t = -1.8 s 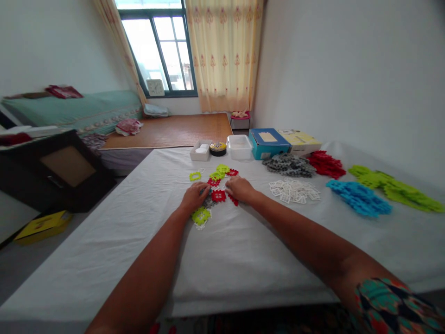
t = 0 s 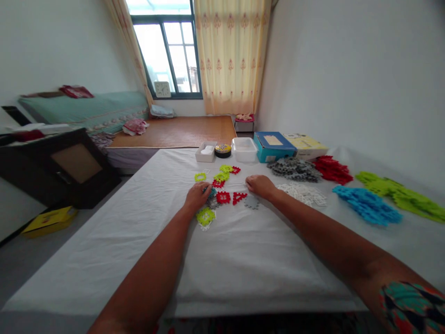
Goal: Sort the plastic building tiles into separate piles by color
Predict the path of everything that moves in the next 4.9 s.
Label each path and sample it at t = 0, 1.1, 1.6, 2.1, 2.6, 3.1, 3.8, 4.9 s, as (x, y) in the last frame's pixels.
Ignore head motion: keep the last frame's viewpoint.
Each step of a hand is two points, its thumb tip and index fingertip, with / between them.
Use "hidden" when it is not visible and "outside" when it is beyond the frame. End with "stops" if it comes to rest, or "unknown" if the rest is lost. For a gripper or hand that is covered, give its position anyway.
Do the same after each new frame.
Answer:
red square tile: (235, 171) (235, 171) (235, 171) (244, 175) (340, 156) hidden hidden hidden
red triangular tile: (238, 198) (238, 198) (238, 198) (238, 198) (238, 198) (238, 198) (238, 197) (335, 152)
right hand: (248, 185)/(249, 186) (302, 179)/(300, 184) (245, 175)/(244, 169) (247, 181)/(243, 172) (332, 159)/(336, 157) (341, 154)/(341, 160) (239, 205)/(230, 193) (332, 155)/(335, 155)

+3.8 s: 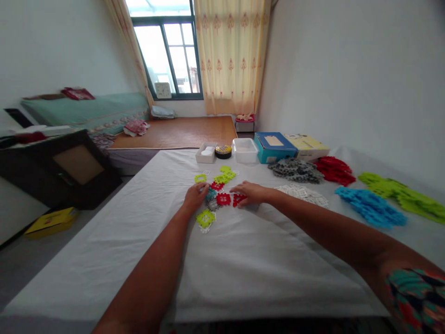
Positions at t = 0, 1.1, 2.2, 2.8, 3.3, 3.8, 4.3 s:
red triangular tile: (238, 199) (337, 153) hidden hidden hidden hidden hidden
red square tile: (223, 199) (223, 199) (223, 198) (320, 167) (340, 153) hidden hidden
right hand: (239, 207)/(231, 195) (334, 156)/(337, 156) (224, 208)/(219, 196) (314, 171)/(314, 167) (335, 155)/(339, 156) (307, 154)/(302, 155) (217, 194)/(216, 190)

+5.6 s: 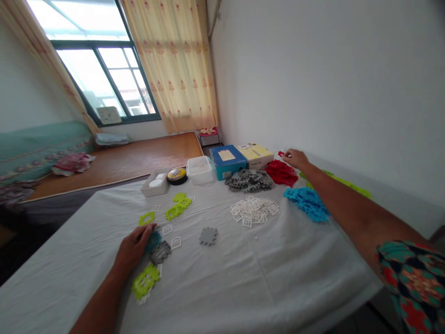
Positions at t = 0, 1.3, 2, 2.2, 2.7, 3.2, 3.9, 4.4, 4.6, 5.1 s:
lime green toothed tile: hidden (171, 218) (185, 230) (190, 221) (340, 175) hidden hidden hidden hidden hidden
small lime green tile: hidden hidden hidden hidden (196, 212) (196, 212) (198, 213) (242, 208) (285, 194) hidden
right hand: (283, 159)/(285, 158) (183, 226)/(179, 213) (189, 238)/(186, 223) (192, 230)/(192, 215) (333, 174)/(341, 173) (282, 173)/(280, 169) (195, 219)/(193, 214) (241, 215)/(235, 206) (283, 197)/(279, 188) (328, 174)/(332, 169)

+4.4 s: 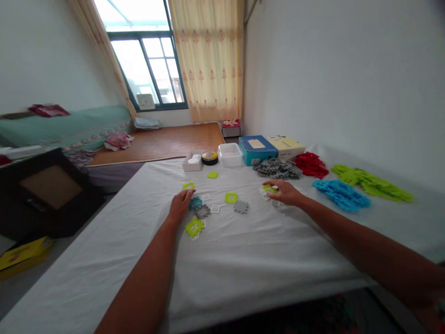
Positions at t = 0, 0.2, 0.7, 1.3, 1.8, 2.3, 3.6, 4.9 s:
small lime green tile: (269, 188) (312, 182) hidden hidden hidden hidden hidden hidden
lime green square window tile: (231, 198) (231, 198) (231, 198) (231, 198) (231, 198) (231, 198) (230, 197) (364, 168)
teal toothed tile: (195, 203) (195, 203) (195, 203) (195, 203) (192, 203) (276, 195) hidden hidden
right hand: (268, 193)/(262, 186) (311, 183)/(307, 176) (362, 170)/(367, 166) (235, 200)/(228, 196) (190, 211)/(191, 200) (273, 202)/(269, 190) (231, 204)/(228, 195) (360, 168)/(365, 166)

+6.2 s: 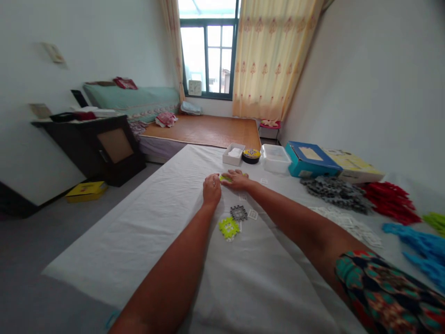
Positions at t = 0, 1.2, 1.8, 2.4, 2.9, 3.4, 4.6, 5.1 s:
small solid lime green tile: (254, 173) (254, 173) (254, 173) (256, 204) (378, 233) hidden hidden hidden
lime green toothed square tile: (229, 227) (229, 227) (229, 227) (229, 227) (229, 227) (229, 227) (274, 230) outside
solid light grey tile: hidden (283, 219) (329, 178) hidden hidden hidden hidden hidden
left hand: (217, 176)/(221, 176) (232, 180)/(234, 183) stops

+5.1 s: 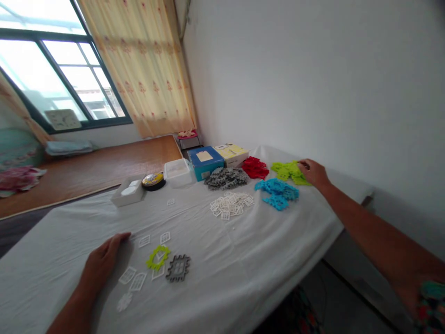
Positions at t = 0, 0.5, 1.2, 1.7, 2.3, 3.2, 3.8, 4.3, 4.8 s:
small white square tile: (165, 238) (165, 238) (165, 238) (165, 238) (165, 238) (172, 241) (176, 244) hidden hidden
left hand: (121, 236)/(130, 236) (121, 235)/(129, 236) (123, 239)/(135, 238) (126, 239)/(138, 238) stops
right hand: (298, 166)/(298, 164) (319, 169)/(317, 169) (180, 290)/(174, 265) unknown

